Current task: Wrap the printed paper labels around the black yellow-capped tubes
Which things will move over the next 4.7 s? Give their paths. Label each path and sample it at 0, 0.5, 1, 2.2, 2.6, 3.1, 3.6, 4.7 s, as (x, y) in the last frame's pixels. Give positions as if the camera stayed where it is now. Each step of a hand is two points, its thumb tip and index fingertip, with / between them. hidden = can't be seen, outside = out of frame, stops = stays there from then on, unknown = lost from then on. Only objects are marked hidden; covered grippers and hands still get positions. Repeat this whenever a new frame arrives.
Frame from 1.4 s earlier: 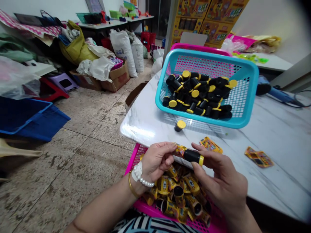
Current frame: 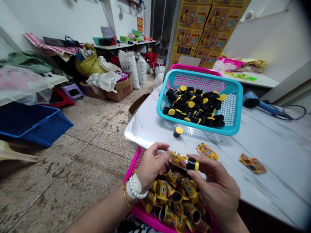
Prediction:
black tube with yellow cap: (190, 164) (188, 154) (190, 159) (186, 155) (189, 152) (192, 154) (194, 161) (209, 109)
yellow printed label: (179, 160) (184, 152) (187, 157) (180, 152) (185, 151) (190, 153) (193, 160) (208, 109)
left hand: (175, 152)/(171, 148) (197, 161)/(192, 154) (194, 163)/(191, 155) (188, 158)/(186, 151) (192, 153)/(191, 144) (195, 151)/(190, 153) (195, 154)/(190, 158) (212, 98)/(204, 111)
right hand: (190, 169)/(195, 158) (196, 165)/(195, 156) (191, 167)/(195, 159) (193, 164)/(195, 153) (195, 161)/(198, 152) (194, 157)/(192, 149) (196, 167)/(199, 161) (212, 111)/(214, 106)

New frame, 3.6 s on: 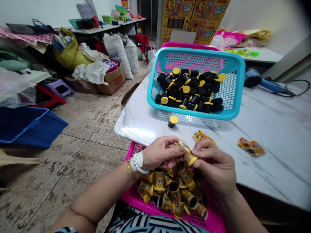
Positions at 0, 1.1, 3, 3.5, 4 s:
black tube with yellow cap: (188, 156) (203, 95) hidden hidden hidden
yellow printed label: (187, 155) (202, 94) hidden hidden hidden
black tube with yellow cap: (173, 122) (173, 122) (173, 122) (175, 126) (179, 130)
left hand: (189, 149)/(184, 151) (206, 80)/(198, 97) (162, 119)/(159, 118) (177, 132)/(177, 126) (175, 137)/(175, 129)
right hand: (191, 162)/(193, 154) (207, 96)/(209, 90) unknown

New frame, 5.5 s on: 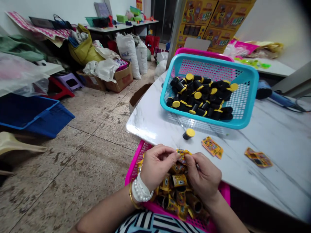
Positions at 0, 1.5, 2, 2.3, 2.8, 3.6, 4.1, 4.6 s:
black tube with yellow cap: (189, 134) (187, 135) (198, 138) (194, 143) (197, 148) (197, 147) (191, 146) (192, 148)
yellow printed label: (183, 155) (171, 148) (179, 141) (181, 141) (186, 146) (193, 146) (189, 146) (189, 147)
left hand: (178, 153)/(177, 154) (172, 145)/(166, 149) (176, 139)/(174, 140) (178, 138)/(176, 140) (182, 145)/(178, 133) (199, 149)/(200, 143) (193, 152)/(197, 144) (194, 152)/(197, 144)
right hand: (187, 158)/(187, 166) (188, 132)/(187, 129) (206, 137)/(202, 131) (199, 147)/(199, 136) (199, 151)/(201, 142) (201, 151)/(204, 143) (195, 150)/(197, 143) (194, 152)/(197, 145)

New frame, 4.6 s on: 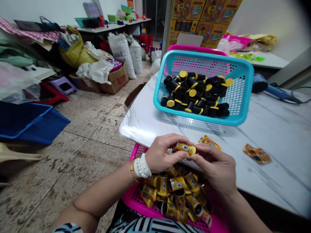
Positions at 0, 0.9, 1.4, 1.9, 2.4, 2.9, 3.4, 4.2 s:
black tube with yellow cap: (188, 150) (184, 151) (187, 155) (186, 151) (190, 158) (155, 164) hidden hidden
yellow printed label: (185, 149) (181, 150) (186, 154) (184, 150) (188, 157) (155, 165) hidden hidden
yellow printed label: hidden hidden hidden hidden hidden (208, 143) (207, 142) (188, 146)
left hand: (189, 155)/(192, 146) (185, 153)/(185, 148) (188, 150)/(189, 151) (190, 154)/(189, 146) (191, 155)/(189, 154) (164, 162)/(160, 162) (159, 156)/(157, 159) (181, 150)/(183, 152)
right hand: (190, 154)/(192, 147) (187, 156)/(184, 145) (191, 157)/(192, 155) (189, 159)/(192, 147) (194, 163)/(196, 159) (194, 171)/(191, 159) (206, 146)/(205, 144) (193, 144)/(191, 155)

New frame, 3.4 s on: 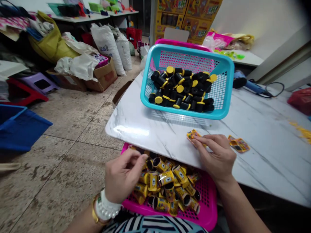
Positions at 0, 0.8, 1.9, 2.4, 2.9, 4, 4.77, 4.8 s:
black tube with yellow cap: (158, 100) (158, 100) (158, 100) (160, 98) (168, 116) (171, 118) (167, 123) (168, 124)
yellow printed label: (193, 137) (174, 143) (145, 135) (135, 121) (153, 115) (158, 117) (155, 122) (155, 123)
left hand: (147, 155)/(146, 157) (168, 147)/(171, 148) (149, 134)/(148, 138) (139, 119)/(137, 123) (153, 115)/(152, 117) (159, 114)/(159, 119) (155, 119)/(157, 125) (154, 119)/(157, 126)
right hand: (194, 141)/(192, 139) (180, 140)/(179, 150) (163, 109)/(164, 111) (161, 102)/(161, 97) (171, 120)/(169, 110) (173, 121)/(172, 113) (168, 130)/(167, 120) (168, 130)/(168, 119)

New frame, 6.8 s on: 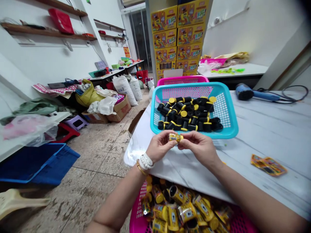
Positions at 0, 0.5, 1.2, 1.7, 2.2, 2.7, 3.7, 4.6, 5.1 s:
black tube with yellow cap: (177, 138) (177, 144) (168, 174) (163, 209) hidden hidden hidden hidden hidden
yellow printed label: (175, 137) (175, 143) (167, 173) (163, 210) hidden hidden hidden hidden hidden
pink basket of labelled tubes: (184, 212) (184, 212) (184, 212) (184, 212) (184, 212) (184, 212) outside outside hidden
left hand: (180, 143)/(178, 136) (171, 136)/(173, 144) (162, 163)/(170, 176) (159, 187)/(167, 203) (137, 187)/(135, 183) (140, 183)/(137, 177) (132, 226)/(134, 222) (146, 225)/(148, 225) unknown
right hand: (180, 142)/(180, 139) (181, 147)/(180, 142) (173, 175)/(168, 171) (173, 207)/(160, 209) (217, 152)/(212, 146) (214, 126)/(216, 122) outside outside/(248, 227) unknown

